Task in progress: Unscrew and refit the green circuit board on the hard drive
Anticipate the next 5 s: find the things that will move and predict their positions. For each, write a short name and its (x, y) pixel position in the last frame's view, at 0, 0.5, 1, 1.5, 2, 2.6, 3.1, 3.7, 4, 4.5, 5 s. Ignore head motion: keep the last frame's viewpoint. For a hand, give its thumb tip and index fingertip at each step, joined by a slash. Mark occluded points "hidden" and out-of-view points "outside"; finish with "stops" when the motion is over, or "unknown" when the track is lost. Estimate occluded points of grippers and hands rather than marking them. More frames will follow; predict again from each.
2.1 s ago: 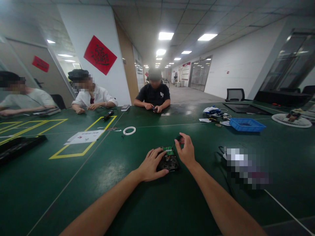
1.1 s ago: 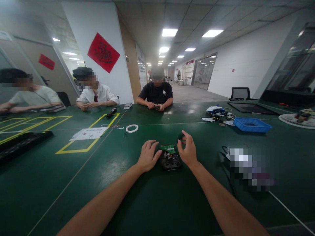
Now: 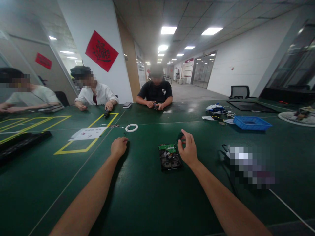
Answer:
screwdriver with dark green handle: (180, 136) (180, 137) (180, 137) (180, 137) (180, 137) (180, 137) (181, 137) (182, 137) (185, 136) (188, 140) (188, 140)
left hand: (126, 142)/(128, 140) (125, 141)/(125, 141) (124, 140)/(125, 139) (127, 141)/(127, 140) (128, 138)/(126, 139) (130, 140)/(128, 140) (131, 139)/(130, 140) (149, 144)/(152, 145) (152, 143)/(154, 144) (172, 149)/(172, 150) (174, 151)/(174, 152)
right hand: (180, 140)/(182, 130) (180, 140)/(183, 131) (180, 141)/(181, 130) (179, 141)/(181, 131) (180, 141)/(181, 130) (180, 140)/(182, 130) (180, 140)/(182, 130) (181, 139)/(184, 130) (184, 137)/(189, 129) (190, 138)/(195, 134) (190, 138)/(195, 134)

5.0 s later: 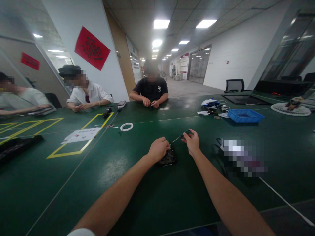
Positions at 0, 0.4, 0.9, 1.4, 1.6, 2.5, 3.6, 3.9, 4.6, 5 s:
black hard drive: (167, 156) (167, 156) (167, 156) (167, 156) (167, 156) (166, 155) (167, 151) (168, 150) stops
green circuit board: hidden hidden hidden hidden hidden (165, 146) (158, 148) (159, 148) (161, 147) (161, 148)
screwdriver with dark green handle: (183, 135) (183, 136) (183, 135) (183, 135) (183, 136) (184, 136) (182, 133) (179, 133) (176, 135) (176, 135)
left hand: (169, 147)/(169, 148) (170, 146)/(169, 148) (168, 146)/(169, 149) (168, 146)/(168, 148) (168, 146)/(168, 149) (162, 143)/(159, 142) (162, 147)/(160, 141) (164, 150)/(161, 143) stops
right hand: (184, 133)/(189, 129) (184, 133)/(189, 129) (184, 133)/(189, 129) (184, 133)/(189, 129) (184, 133)/(189, 129) (185, 132)/(189, 132) (190, 128)/(185, 128) (186, 127)/(181, 128) (182, 129)/(178, 128) (182, 129)/(178, 128)

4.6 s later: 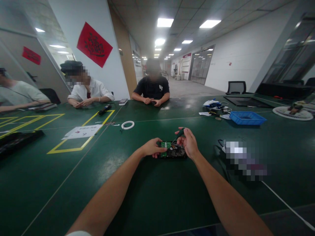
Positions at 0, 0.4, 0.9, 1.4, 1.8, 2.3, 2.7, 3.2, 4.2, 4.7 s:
right hand: (185, 129)/(180, 128) (185, 129)/(181, 128) (186, 129)/(180, 128) (181, 131)/(176, 131) stops

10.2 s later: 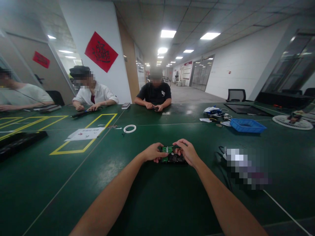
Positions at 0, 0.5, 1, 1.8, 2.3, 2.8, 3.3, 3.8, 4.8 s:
screwdriver with dark green handle: (176, 147) (181, 142) (187, 140) (175, 147) (173, 147) (173, 144) (179, 138) (188, 140) (177, 147)
left hand: (168, 154)/(164, 147) (167, 154)/(164, 147) (159, 143)/(159, 144) (167, 152)/(167, 146) (167, 153)/(168, 148) (167, 153)/(168, 148) (167, 152)/(168, 147) (167, 164)/(165, 145) (152, 149)/(153, 144)
right hand: (178, 140)/(178, 143) (184, 138)/(179, 139) (187, 142)/(189, 136) (174, 149)/(174, 150) (173, 148)/(174, 148) (173, 148)/(173, 149) (178, 142)/(179, 137) (187, 141)/(187, 140) (170, 162)/(176, 142)

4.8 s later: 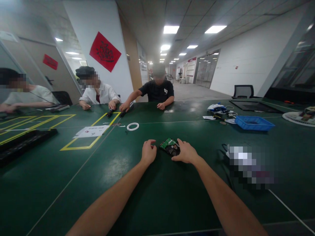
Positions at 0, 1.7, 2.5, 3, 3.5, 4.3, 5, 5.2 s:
black hard drive: (172, 149) (117, 139) hidden hidden (113, 132) (171, 149) (173, 151) (173, 151)
green circuit board: (168, 143) (118, 133) hidden hidden (121, 136) stops
screwdriver with dark green handle: (178, 145) (186, 142) (189, 141) (189, 142) (188, 141) (187, 141) (188, 135) (187, 135)
left hand: (154, 146)/(155, 141) (109, 130)/(119, 133) unknown
right hand: (172, 159)/(178, 139) (179, 142)/(179, 140) (182, 141)/(182, 140) (182, 141)/(182, 140) (181, 142)/(181, 140) (182, 140)/(182, 141) (183, 134)/(182, 136) (183, 134)/(182, 136)

